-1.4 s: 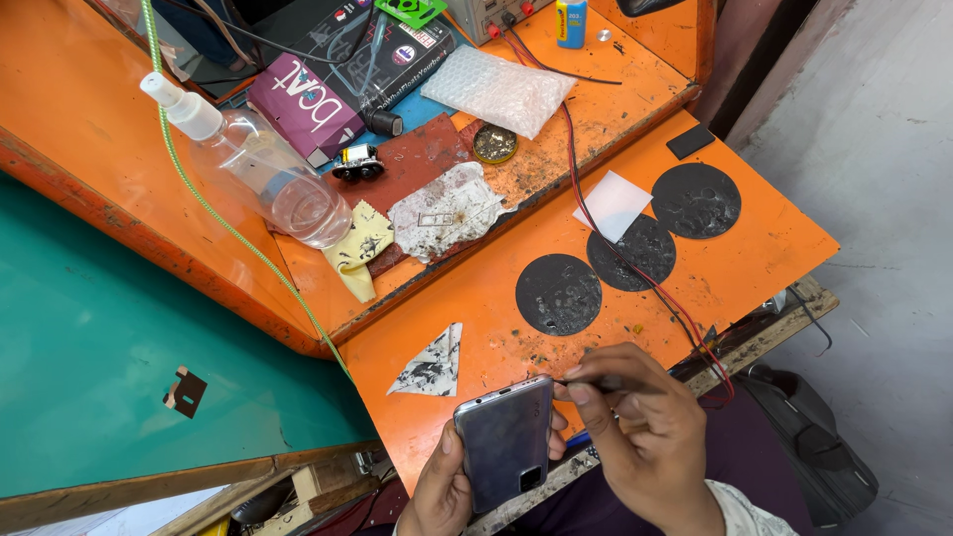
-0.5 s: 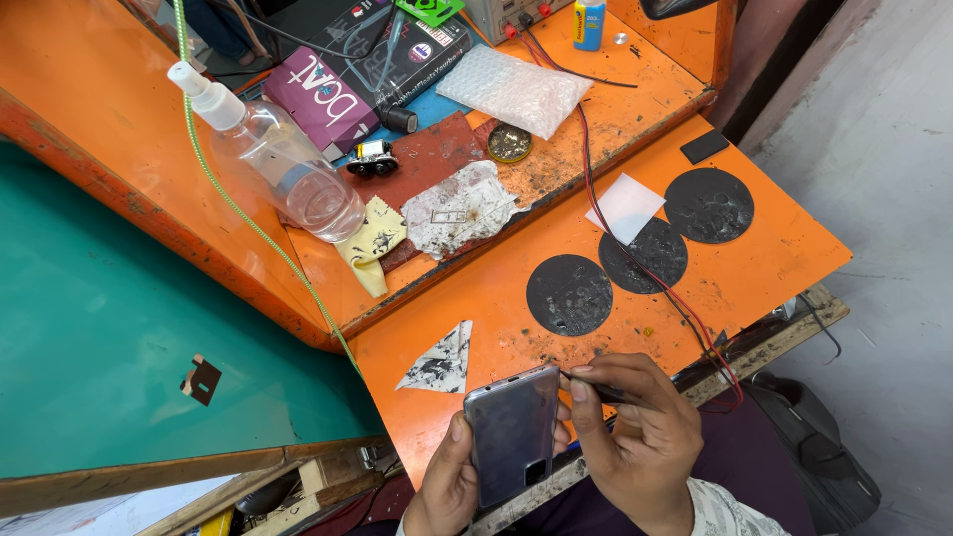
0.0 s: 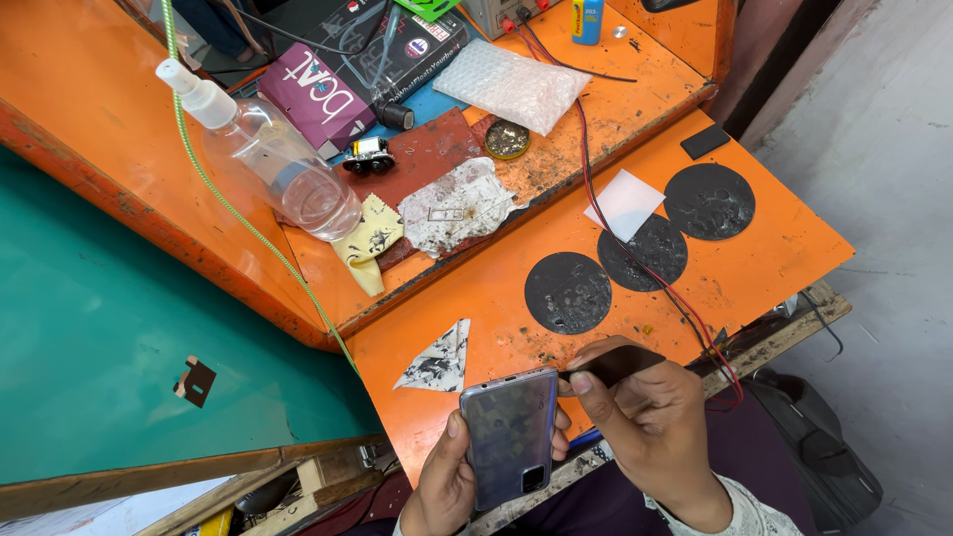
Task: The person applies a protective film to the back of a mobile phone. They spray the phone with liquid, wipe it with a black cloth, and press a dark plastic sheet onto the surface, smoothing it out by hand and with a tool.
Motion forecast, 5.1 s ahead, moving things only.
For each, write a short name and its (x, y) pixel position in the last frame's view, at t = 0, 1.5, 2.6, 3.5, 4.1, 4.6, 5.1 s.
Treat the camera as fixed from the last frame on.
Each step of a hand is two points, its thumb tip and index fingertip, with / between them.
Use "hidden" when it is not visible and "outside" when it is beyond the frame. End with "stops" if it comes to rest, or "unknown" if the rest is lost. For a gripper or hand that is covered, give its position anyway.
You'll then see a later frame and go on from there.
blue smartphone: (509, 439) (525, 458) (519, 486) (516, 490) (515, 490) (498, 482) (474, 470)
thin black plastic card: (610, 366) (597, 389) (533, 384) (524, 392) (565, 398) (575, 389) (548, 385)
left hand: (449, 410)/(542, 396) (479, 410)/(558, 420) (486, 413)/(569, 445) (481, 422)/(563, 453) (476, 426)/(555, 445) (438, 424)/(537, 420) (400, 425)/(504, 404)
right hand: (579, 390)/(571, 378) (597, 405)/(573, 383) (538, 406)/(529, 391) (534, 416)/(526, 404) (571, 429)/(612, 439) (563, 411)/(549, 407) (522, 408)/(512, 422)

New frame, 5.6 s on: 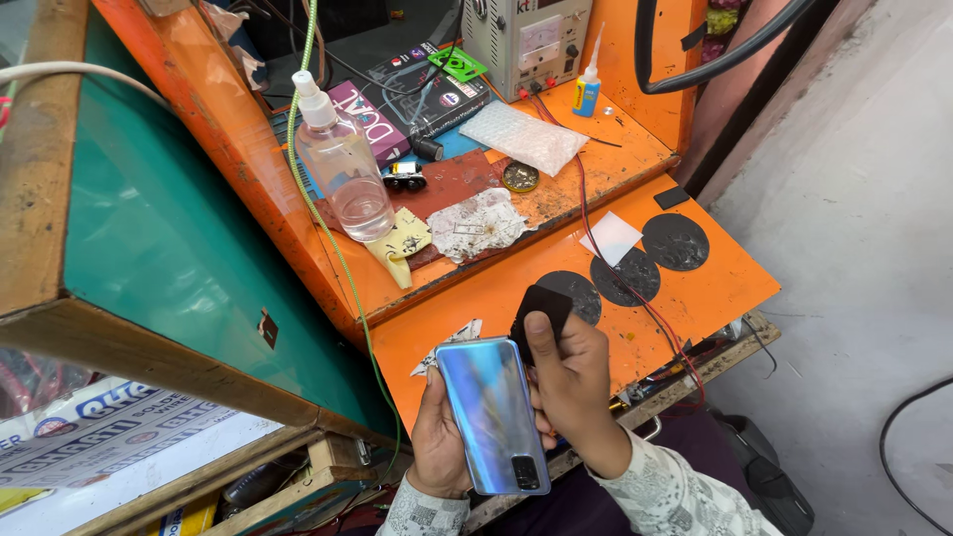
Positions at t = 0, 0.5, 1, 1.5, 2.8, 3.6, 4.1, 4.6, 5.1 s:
blue smartphone: (494, 415) (495, 401) (496, 407) (495, 408) (493, 401) (478, 378) (480, 381) (514, 357) (506, 348)
thin black plastic card: (542, 316) (526, 313) (532, 339) (537, 354) (551, 387) hidden hidden (570, 384) (561, 333)
left hand: (425, 366)/(521, 362) (476, 352)/(494, 350) (476, 353)/(498, 359) (475, 351)/(498, 354) (466, 347)/(487, 347) (502, 414)/(488, 359) (500, 407)/(480, 357) (531, 399)/(457, 288) (536, 398)/(461, 291)
right hand: (535, 316)/(523, 353) (497, 315)/(526, 342) (502, 339)/(526, 364) (506, 353)/(530, 379) (513, 389)/(541, 416) (513, 435)/(523, 412) (508, 432)/(526, 416) (526, 397)/(545, 396) (548, 339)/(544, 362)

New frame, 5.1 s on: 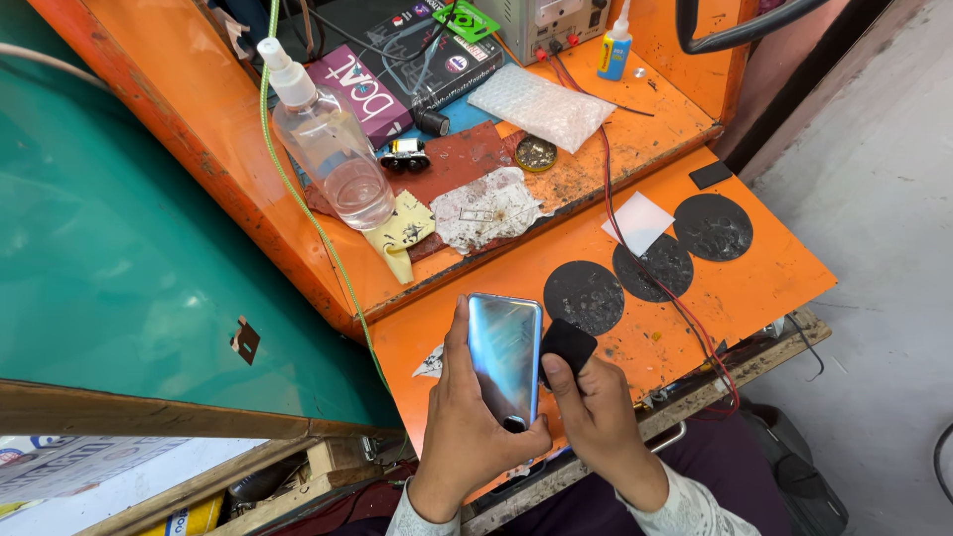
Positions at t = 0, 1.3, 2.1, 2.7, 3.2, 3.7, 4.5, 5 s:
blue smartphone: (503, 365) (486, 372) (438, 358) (435, 363) (438, 364) (434, 361) (432, 371) (433, 369)
thin black plastic card: (566, 348) (548, 361) (453, 343) (453, 343) (453, 343) (453, 343) (453, 343) (458, 352)
clear spray bottle: (328, 146) (328, 146) (350, 129) (563, 385) (579, 425) (605, 376) (334, 166) (331, 170)
left hand: (536, 421)/(453, 299) (515, 393)/(455, 303) (438, 350)/(441, 325) (439, 356)/(443, 329) (441, 356)/(445, 332) (436, 355)/(443, 340) (429, 371)/(431, 343) (434, 357)/(437, 337)
right hand: (550, 358)/(546, 380) (533, 378)/(525, 407) (307, 147)/(332, 32) (526, 429)/(475, 361) (531, 462)/(493, 364) (565, 392)/(583, 264) (313, 180)/(331, 55) (462, 359)/(484, 365)

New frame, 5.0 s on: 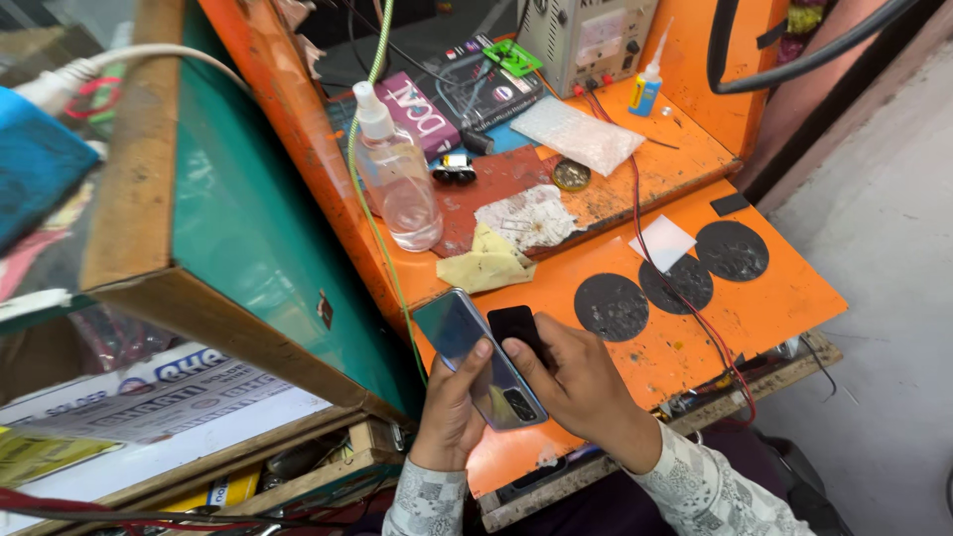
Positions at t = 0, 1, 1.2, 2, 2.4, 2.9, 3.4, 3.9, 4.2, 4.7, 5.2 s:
blue smartphone: (479, 357) (497, 379) (502, 378) (499, 371) (500, 371) (504, 369) stops
thin black plastic card: (517, 333) (545, 388) (552, 393) (565, 409) (574, 379) (577, 372) (568, 378) (570, 376) (570, 378) (558, 383) (555, 392)
left hand: (483, 345)/(483, 330) (511, 359)/(506, 332) (516, 360)/(510, 335) (503, 346)/(499, 324) (503, 346)/(503, 325) (507, 342)/(502, 326) (507, 339)/(501, 320) (511, 336)/(502, 314) (510, 340)/(501, 323) (509, 338)/(498, 322) (520, 341)/(506, 325)
right hand: (512, 346)/(529, 353) (525, 406)/(549, 427) (531, 410)/(558, 428) (550, 423)/(557, 445) (557, 391)/(550, 385) (558, 386)/(554, 378) (552, 387)/(551, 381) (549, 377)/(560, 371) (547, 379)/(558, 379) (542, 390)/(547, 383) (548, 405)/(559, 405)

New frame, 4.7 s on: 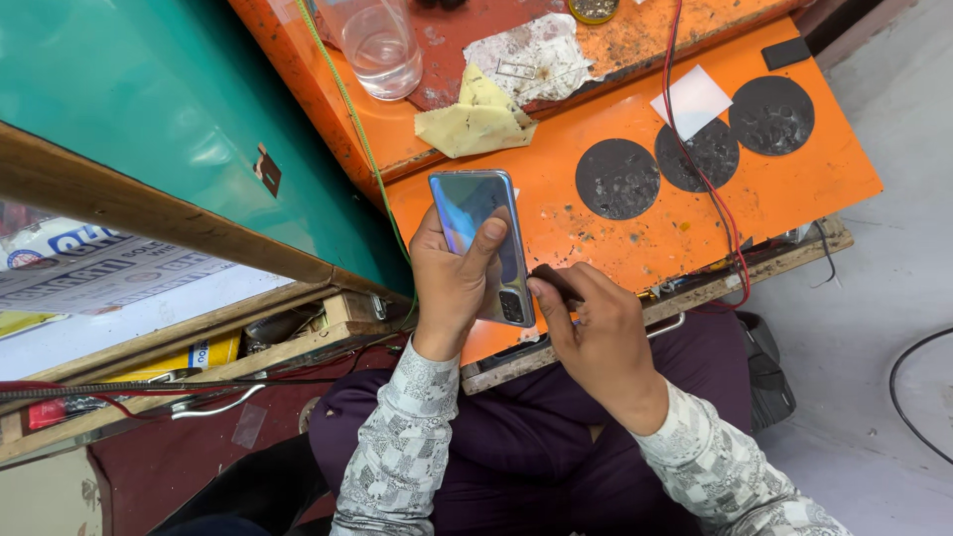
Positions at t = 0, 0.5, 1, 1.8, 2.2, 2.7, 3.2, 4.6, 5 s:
blue smartphone: (484, 247) (491, 250) (492, 250) (485, 240) (494, 244) (493, 244) (485, 249) (499, 249) (523, 270)
thin black plastic card: (555, 281) (550, 291) (550, 298) (578, 277) (595, 269) (583, 282) (574, 284) (621, 271) (620, 271)
left hand: (500, 222)/(488, 201) (513, 227)/(497, 205) (511, 223)/(497, 209) (489, 211)/(493, 200) (496, 232)/(526, 196) (501, 239)/(525, 211) (489, 234)/(514, 222) (497, 246)/(531, 219) (497, 262)/(561, 232)
right hand: (534, 286)/(541, 278) (539, 303)/(551, 303) (537, 312)/(546, 309) (555, 283)/(570, 309) (571, 265)/(555, 263) (552, 277)/(544, 280) (539, 285)/(550, 305) (586, 287)/(584, 305) (577, 296)/(589, 304)

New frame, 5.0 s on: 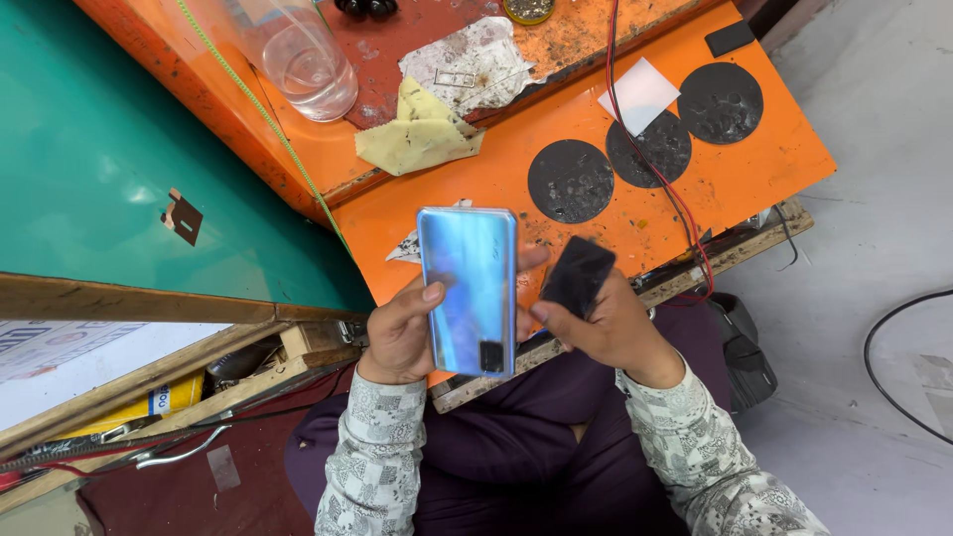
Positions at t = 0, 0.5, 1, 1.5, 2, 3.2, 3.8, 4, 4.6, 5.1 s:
blue smartphone: (469, 292) (488, 309) (487, 303) (492, 311) (501, 316) (533, 375) (515, 352) (515, 352) (520, 359) (523, 371)
thin black plastic card: (576, 278) (565, 308) (579, 239) (601, 255) (602, 257) (571, 317) (603, 284) (606, 283) (598, 304) (588, 321)
left hand: (436, 290)/(509, 246) (451, 310)/(518, 265) (454, 315)/(522, 263) (436, 256)/(527, 270) (454, 272)/(537, 286) (530, 344)/(557, 387) (492, 304)/(552, 336) (492, 304)/(550, 338) (512, 317)/(556, 353) (528, 330)/(549, 388)
right hand: (534, 307)/(548, 314) (544, 345)/(525, 312) (578, 284)/(599, 229) (591, 275)/(605, 253) (592, 279)/(612, 270) (585, 319)/(587, 305) (607, 297)/(628, 285) (609, 296)/(632, 281) (577, 319)/(625, 337) (583, 340)/(583, 328)

